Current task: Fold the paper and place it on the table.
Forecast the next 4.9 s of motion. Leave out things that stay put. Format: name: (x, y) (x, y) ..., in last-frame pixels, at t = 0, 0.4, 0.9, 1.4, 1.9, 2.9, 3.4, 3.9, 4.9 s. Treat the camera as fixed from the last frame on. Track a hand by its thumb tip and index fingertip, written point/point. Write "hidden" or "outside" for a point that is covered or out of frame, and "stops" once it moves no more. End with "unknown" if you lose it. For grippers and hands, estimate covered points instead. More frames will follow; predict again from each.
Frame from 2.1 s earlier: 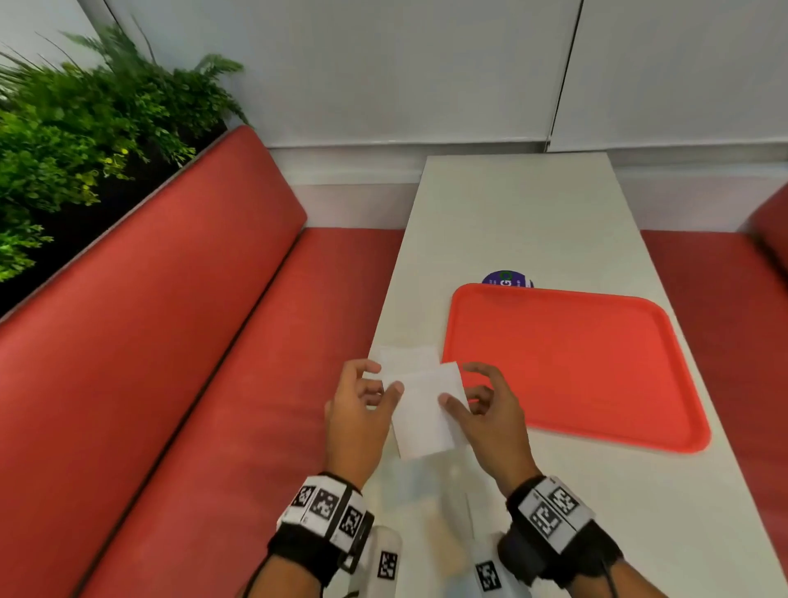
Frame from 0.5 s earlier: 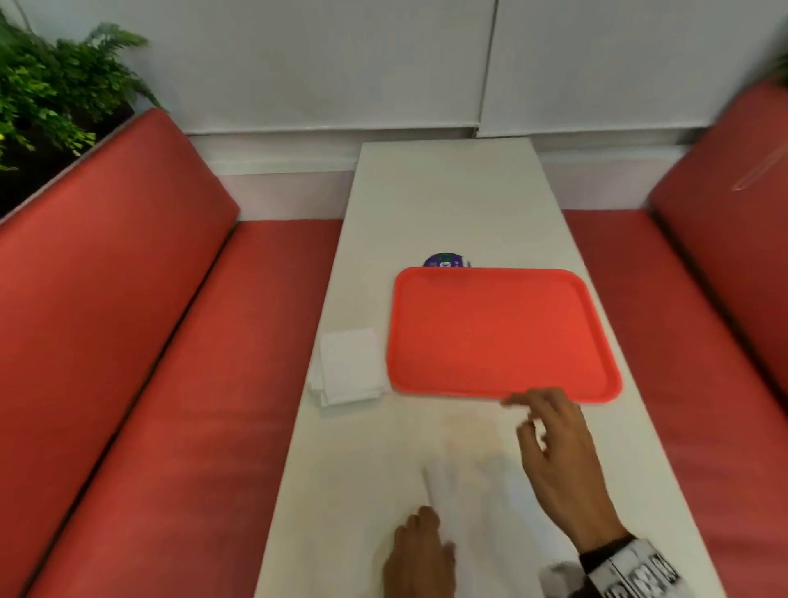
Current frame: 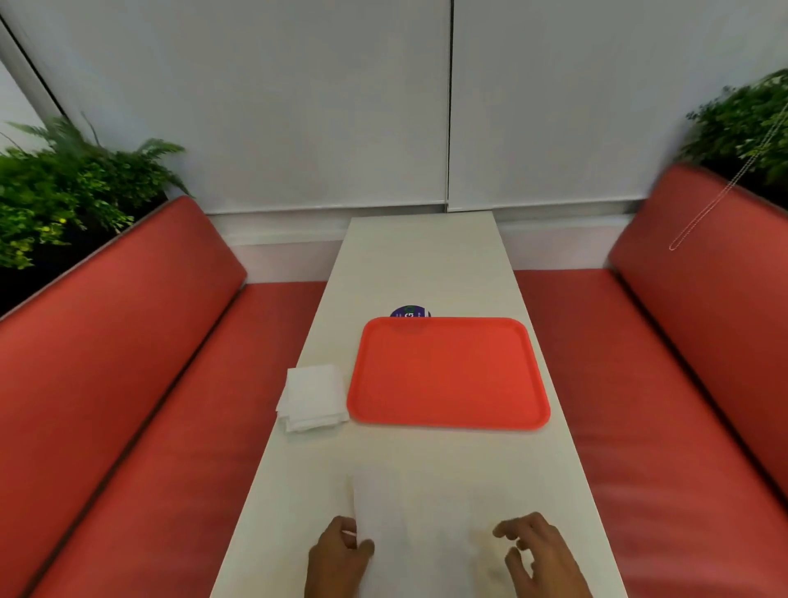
white paper napkin: (384, 530) (436, 514) (462, 503) (423, 486) (314, 392) (302, 393) (312, 391) stops
white paper napkin: hidden hidden hidden hidden hidden hidden hidden (449, 543) (462, 464)
left hand: (370, 546)/(363, 539) (411, 511)/(429, 485) (435, 482)/(449, 465) (396, 452)/(391, 447) (296, 467)/(287, 453) (296, 397)/(300, 377) outside/(464, 582) (440, 567)/(426, 535) (432, 456)/(449, 441)
right hand: (511, 566)/(484, 524) (456, 497)/(445, 493) (495, 476)/(475, 471) (437, 455)/(440, 439) (322, 383)/(336, 369) (323, 397)/(315, 382) (365, 368)/(353, 363) (486, 581)/(487, 565) (497, 449)/(482, 441)

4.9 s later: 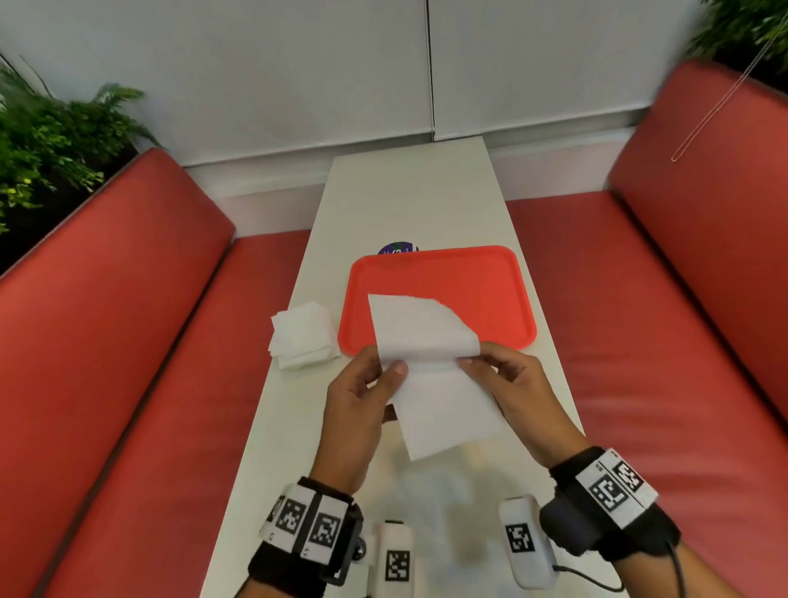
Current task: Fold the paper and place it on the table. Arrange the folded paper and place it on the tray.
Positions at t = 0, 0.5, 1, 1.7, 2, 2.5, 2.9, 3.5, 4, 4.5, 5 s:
white paper napkin: (433, 375) (408, 378) (339, 356) (308, 338) hidden hidden hidden hidden hidden hidden hidden
stack of folded white napkins: (303, 337) (303, 337) (303, 337) (303, 337) (304, 336) (283, 353) (332, 376) (443, 429) (440, 428) (441, 421) (442, 410)
left hand: (402, 369)/(414, 352) (355, 337)/(368, 319) (309, 335)/(312, 341) (290, 319)/(281, 322) (305, 324)/(285, 335) (284, 347)/(271, 339) (333, 368)/(332, 351) (436, 453)/(434, 403) (434, 459)/(414, 396) (443, 461)/(429, 410) (431, 435)/(437, 385)
right hand: (467, 358)/(451, 353) (422, 336)/(423, 314) (346, 335)/(350, 334) (320, 322)/(325, 320) (315, 323)/(325, 319) (295, 346)/(308, 337) (337, 349)/(341, 351) (431, 465)/(453, 386) (440, 446)/(450, 406) (447, 428)/(454, 398) (433, 437)/(441, 374)

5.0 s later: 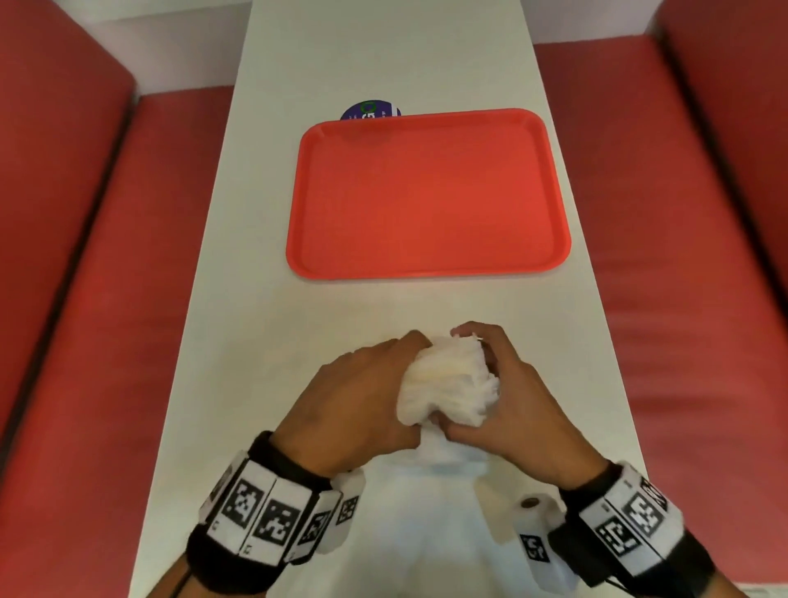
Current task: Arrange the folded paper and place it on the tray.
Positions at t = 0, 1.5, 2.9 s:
stack of folded white napkins: (448, 385) (467, 363) (445, 406)
left hand: (431, 420)/(440, 345) (517, 447)/(459, 315) (426, 439)/(446, 364)
right hand: (436, 434)/(450, 331) (466, 435)/(557, 274) (510, 359)/(457, 333)

